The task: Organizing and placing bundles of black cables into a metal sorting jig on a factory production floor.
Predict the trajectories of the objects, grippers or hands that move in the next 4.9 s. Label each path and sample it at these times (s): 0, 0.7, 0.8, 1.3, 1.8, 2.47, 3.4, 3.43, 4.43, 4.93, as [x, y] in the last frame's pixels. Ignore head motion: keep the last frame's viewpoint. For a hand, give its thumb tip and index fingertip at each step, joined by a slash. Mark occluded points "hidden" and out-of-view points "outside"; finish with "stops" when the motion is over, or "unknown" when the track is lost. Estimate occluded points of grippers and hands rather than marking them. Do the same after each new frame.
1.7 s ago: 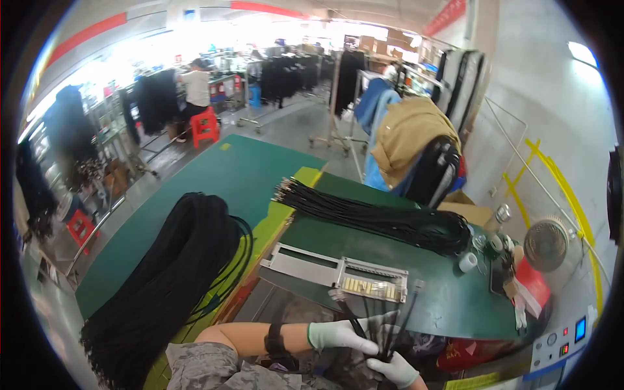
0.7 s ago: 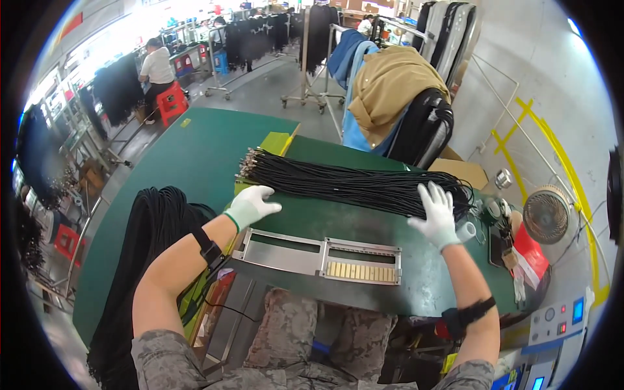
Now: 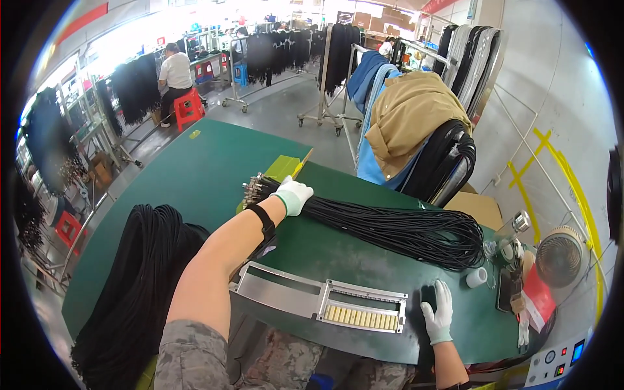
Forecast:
looped bundle of black cables: [371, 222] [368, 228] [370, 228] [353, 223] [348, 242] [334, 237] [349, 239] stops
roll of clear wrapping film: [476, 278] [476, 278] [476, 278] [476, 278] [476, 278] [476, 278] [472, 271] [473, 273] [472, 296] [445, 318]
left hand: [295, 206]/[305, 198] [280, 200]/[295, 173] [319, 211]/[333, 174] [421, 236]/[413, 211] [416, 279]/[418, 244] [415, 278]/[416, 255] [409, 285]/[420, 245] [413, 287]/[426, 246] [407, 339]/[413, 329] [428, 310]/[429, 293]
right hand: [421, 303]/[439, 282] [436, 307]/[453, 288] [436, 295]/[459, 273] [421, 284]/[448, 252] [430, 289]/[454, 250] [432, 286]/[436, 253] [462, 276]/[473, 259] [464, 278]/[476, 261] [470, 304]/[487, 282] [442, 332]/[463, 291]

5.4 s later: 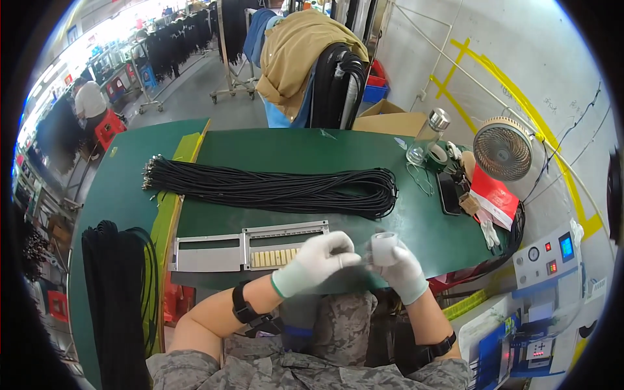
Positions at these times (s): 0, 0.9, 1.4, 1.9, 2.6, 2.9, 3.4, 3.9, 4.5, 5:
looped bundle of black cables: [273, 190] [273, 190] [264, 189] [264, 184] [264, 182] [266, 180] stops
roll of clear wrapping film: [384, 249] [365, 164] [358, 188] [368, 190] [382, 198] [378, 191] hidden hidden [352, 225] [368, 206]
left hand: [355, 259]/[350, 255] [338, 201]/[337, 204] [342, 196]/[345, 198] [352, 196]/[353, 201] [357, 198]/[357, 202] [349, 199]/[352, 201] [359, 175]/[361, 176] [357, 165]/[356, 168] [361, 178]/[360, 182] [356, 187]/[356, 191]
right hand: [392, 250]/[373, 231] [359, 172]/[361, 167] [348, 180]/[353, 192] [363, 178]/[358, 187] [381, 174]/[374, 186] [379, 178]/[372, 189] [402, 173]/[400, 174] [373, 237]/[369, 237] [369, 213]/[373, 232] [386, 198]/[388, 216]

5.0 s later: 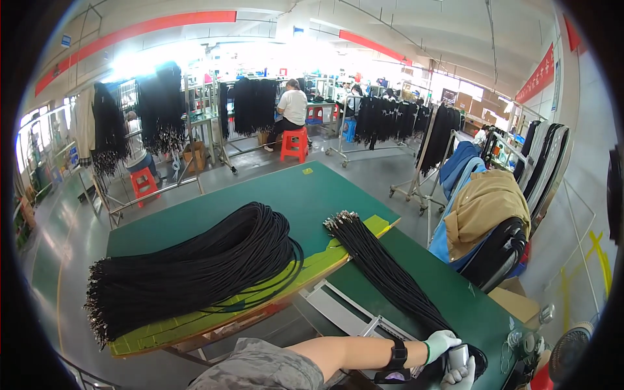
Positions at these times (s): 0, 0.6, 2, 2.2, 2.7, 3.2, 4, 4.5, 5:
looped bundle of black cables: [402, 288] [401, 290] [395, 293] [403, 297] [401, 295] [401, 301] [405, 305] [406, 304] [416, 302]
roll of clear wrapping film: [458, 357] [452, 353] [473, 338] [460, 341] [449, 349] [437, 357] [447, 344] [420, 366] outside
left hand: [461, 339]/[459, 341] [453, 342]/[454, 345] [444, 360]/[448, 350] [453, 347]/[457, 327] [443, 360]/[444, 359] [444, 339]/[443, 360] [433, 362]/[441, 361] [436, 361]/[428, 359] outside
right hand: [473, 358]/[465, 372] [447, 356]/[461, 348] [469, 341]/[470, 334] [467, 339]/[459, 339] [450, 356]/[458, 346] [434, 370]/[446, 348] [449, 343]/[451, 339] [441, 355]/[459, 343] [446, 353]/[460, 348]

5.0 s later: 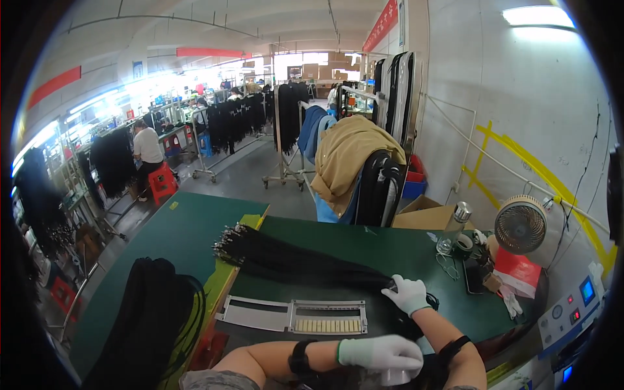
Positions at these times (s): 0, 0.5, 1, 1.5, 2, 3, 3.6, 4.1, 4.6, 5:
looped bundle of black cables: [322, 269] [322, 267] [316, 269] [335, 288] [248, 199] [193, 221] stops
roll of clear wrapping film: [394, 374] [387, 271] [421, 272] [421, 272] [421, 272] [421, 272] [421, 272] [421, 272] hidden hidden
metal sorting jig: [293, 317] [293, 317] [293, 317] [293, 317] [293, 317] [294, 312] [300, 310] [307, 310] [300, 315] [301, 313]
left hand: [414, 352]/[412, 357] [351, 274]/[358, 266] [315, 312]/[326, 309] [275, 257]/[302, 255] [165, 180]/[184, 187] [264, 310]/[263, 297] [264, 299]/[262, 295] [267, 314]/[266, 309] [276, 341]/[270, 332] [274, 342]/[268, 335]
right hand: [382, 294]/[393, 282] [388, 277]/[397, 254] [386, 297]/[398, 274] [400, 333]/[410, 312] [288, 245]/[295, 226] [330, 333]/[334, 311] [344, 327]/[349, 307] [361, 303]/[360, 286] [334, 283]/[332, 272] [338, 282]/[334, 271]

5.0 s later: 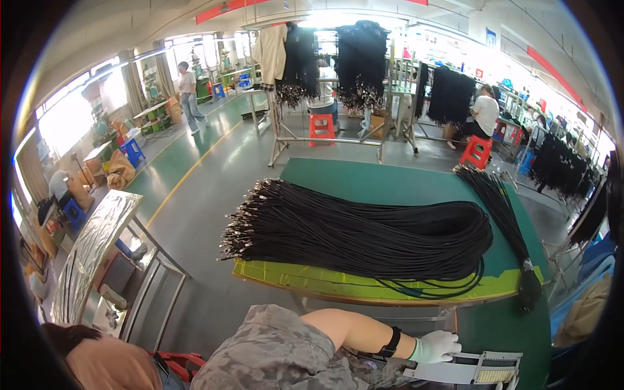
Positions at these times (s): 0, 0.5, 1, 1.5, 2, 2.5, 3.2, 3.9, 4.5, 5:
metal sorting jig: [478, 369] [477, 368] [470, 371] [469, 370] [469, 370] [470, 370] [468, 369] [468, 370] [464, 369] [463, 368]
left hand: [446, 358]/[452, 351] [446, 359]/[452, 351] [435, 364]/[440, 357] [435, 363]/[440, 356] [436, 363]/[441, 357] [436, 363]/[443, 356] [437, 361]/[440, 356] [435, 362]/[439, 356] [455, 319]/[462, 310] [469, 231]/[456, 220]

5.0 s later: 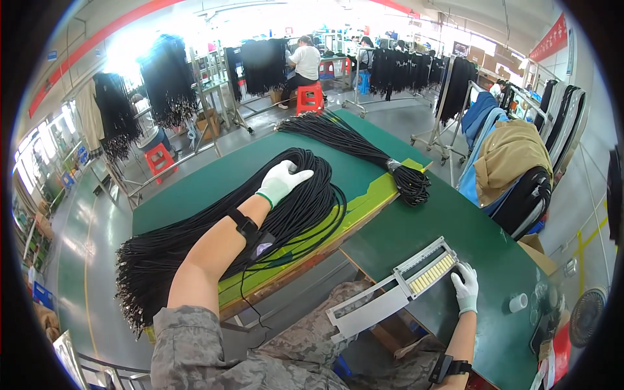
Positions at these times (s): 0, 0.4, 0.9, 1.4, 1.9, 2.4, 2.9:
left hand: [307, 174]/[292, 172] [308, 172]/[294, 167] [292, 165]/[287, 164] [287, 168]/[293, 168] [288, 170]/[292, 169] [300, 174]/[297, 173] [297, 172]/[294, 172]

